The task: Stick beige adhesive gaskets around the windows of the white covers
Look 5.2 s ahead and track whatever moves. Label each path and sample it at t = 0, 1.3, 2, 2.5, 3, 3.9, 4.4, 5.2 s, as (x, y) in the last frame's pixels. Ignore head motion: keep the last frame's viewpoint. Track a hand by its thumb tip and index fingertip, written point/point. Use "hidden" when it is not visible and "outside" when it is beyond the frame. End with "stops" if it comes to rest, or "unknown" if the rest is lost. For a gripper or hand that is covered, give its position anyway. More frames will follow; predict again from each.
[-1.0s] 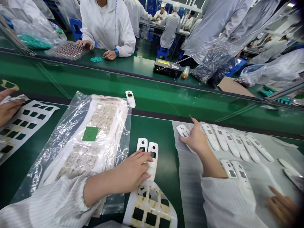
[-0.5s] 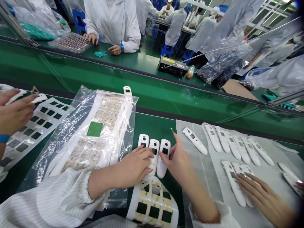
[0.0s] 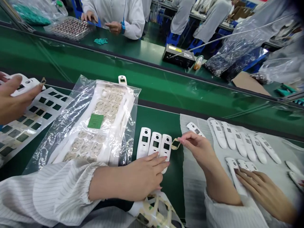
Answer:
white cover: (165, 152) (165, 152) (165, 152) (165, 152) (165, 152) (172, 156) (155, 82) (155, 82)
white cover: (198, 134) (198, 134) (198, 134) (198, 134) (198, 134) (198, 134) (201, 132) (166, 149)
beige adhesive gasket: (175, 144) (167, 136) (167, 136) (168, 136) (167, 137) (180, 142) (168, 118) (150, 83)
white backing sheet of beige gaskets: (157, 213) (157, 213) (157, 213) (157, 213) (157, 213) (157, 213) (157, 213) (157, 188)
left hand: (163, 190)/(159, 178) (161, 179)/(161, 178) (162, 179)/(163, 178) (161, 178)/(162, 177) (160, 181)/(160, 178) (169, 169)/(161, 173) (164, 160)/(167, 170) (166, 153)/(155, 159)
right hand: (179, 138)/(180, 142) (170, 140)/(173, 144) (170, 141)/(173, 145) (169, 142)/(171, 143) (166, 141)/(172, 139) (175, 141)/(176, 139) (197, 131)/(200, 128) (166, 164)/(166, 154)

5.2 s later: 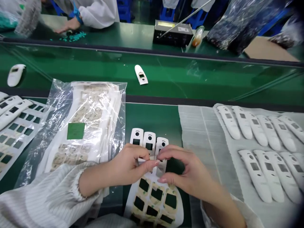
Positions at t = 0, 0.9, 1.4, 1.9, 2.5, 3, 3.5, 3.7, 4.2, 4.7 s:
beige adhesive gasket: hidden hidden hidden hidden (159, 165) (160, 185) (171, 162) (165, 156) (162, 154) (162, 154)
white backing sheet of beige gaskets: (154, 199) (150, 193) (149, 185) (149, 194) (147, 192) (147, 191) (150, 198) (149, 213) stops
left hand: (157, 162)/(146, 170) (158, 166)/(163, 162) (158, 166)/(161, 167) (157, 166)/(160, 169) (156, 164)/(157, 170) (156, 162)/(158, 166) (159, 187)/(159, 181) (156, 200)/(152, 196) (149, 195)/(146, 198) (151, 194)/(144, 197)
right hand: (158, 177)/(159, 162) (162, 170)/(163, 162) (159, 167)/(163, 169) (161, 167)/(165, 171) (166, 164)/(163, 163) (169, 189)/(166, 191) (176, 162)/(181, 164) (168, 149)/(174, 154) (163, 146)/(169, 151) (163, 146)/(169, 151)

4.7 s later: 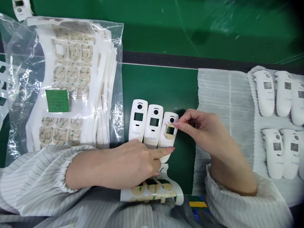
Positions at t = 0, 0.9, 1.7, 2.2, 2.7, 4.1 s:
right hand: (173, 122)/(179, 128) (172, 122)/(177, 127) (170, 125)/(178, 129) (169, 124)/(176, 127) (169, 123)/(176, 127) (300, 127)/(303, 125)

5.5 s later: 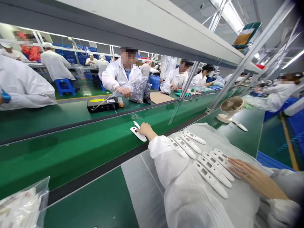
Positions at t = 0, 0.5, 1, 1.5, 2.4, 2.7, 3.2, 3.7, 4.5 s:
white cover: (139, 134) (136, 140) (123, 142) outside stops
white cover: (137, 125) (138, 134) (124, 136) outside stops
right hand: (138, 123)/(141, 121) (207, 132)/(206, 131) (122, 148)/(124, 143) outside outside outside outside outside outside

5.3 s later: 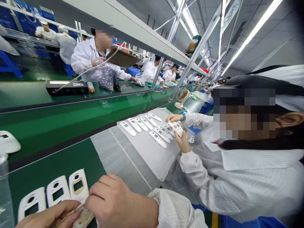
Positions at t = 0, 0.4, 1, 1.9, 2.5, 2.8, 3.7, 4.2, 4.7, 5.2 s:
white cover: (79, 190) (79, 190) (79, 190) (75, 193) (3, 190) outside outside outside outside outside
beige adhesive gasket: (78, 186) (78, 186) (78, 186) (74, 190) outside outside outside outside outside outside
beige adhesive gasket: hidden hidden outside (66, 155) (30, 108) (31, 118) (25, 126) (18, 138) (17, 139) (9, 131)
white backing sheet of beige gaskets: (85, 218) outside outside outside outside stops
right hand: (90, 204)/(94, 207) (84, 208)/(80, 219) (89, 215)/(82, 223) (75, 182)/(74, 154) (32, 165)/(39, 118) (28, 171)/(36, 123) (32, 166)/(40, 128) (29, 172)/(33, 138) (32, 158)/(35, 137) (19, 163)/(28, 134)

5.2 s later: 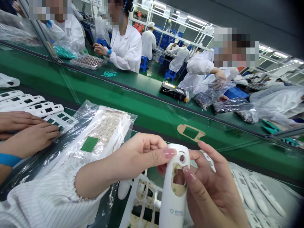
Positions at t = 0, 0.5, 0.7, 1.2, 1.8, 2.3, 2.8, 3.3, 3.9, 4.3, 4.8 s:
white cover: (175, 187) (172, 186) (171, 191) (169, 198) (170, 200) (170, 198) (162, 178) (139, 110) (125, 110) stops
white cover: (142, 172) (142, 172) (142, 172) (142, 172) (142, 172) (142, 172) (142, 172) (142, 172) (142, 172) (144, 165) (147, 157)
beige adhesive gasket: (179, 179) (178, 180) (177, 189) (177, 196) (177, 196) (178, 191) (170, 167) (138, 109) (121, 110) stops
beige adhesive gasket: (191, 132) (206, 131) (200, 130) (198, 132) (194, 138) (185, 142) (189, 128) (185, 154) (156, 171) (151, 157) (150, 158)
white backing sheet of beige gaskets: (143, 204) (143, 204) (143, 204) (143, 204) (143, 204) (143, 204) (143, 204) (143, 204) outside (152, 209) (157, 186)
left hand: (185, 154)/(169, 163) (181, 177)/(193, 165) (182, 192)/(195, 172) (184, 203)/(200, 177) (183, 203)/(200, 180) (182, 191)/(190, 173) (174, 155)/(175, 152) (148, 114)/(146, 110) outside outside/(150, 188) (146, 217)/(158, 183)
right hand: (190, 165)/(198, 142) (187, 167)/(212, 144) (186, 170)/(205, 143) (188, 179)/(204, 144) (188, 181)/(199, 148) (187, 171)/(194, 152) (191, 157)/(197, 137) (193, 157)/(196, 157) (159, 167)/(162, 170) (153, 152)/(158, 157) (150, 150)/(155, 155)

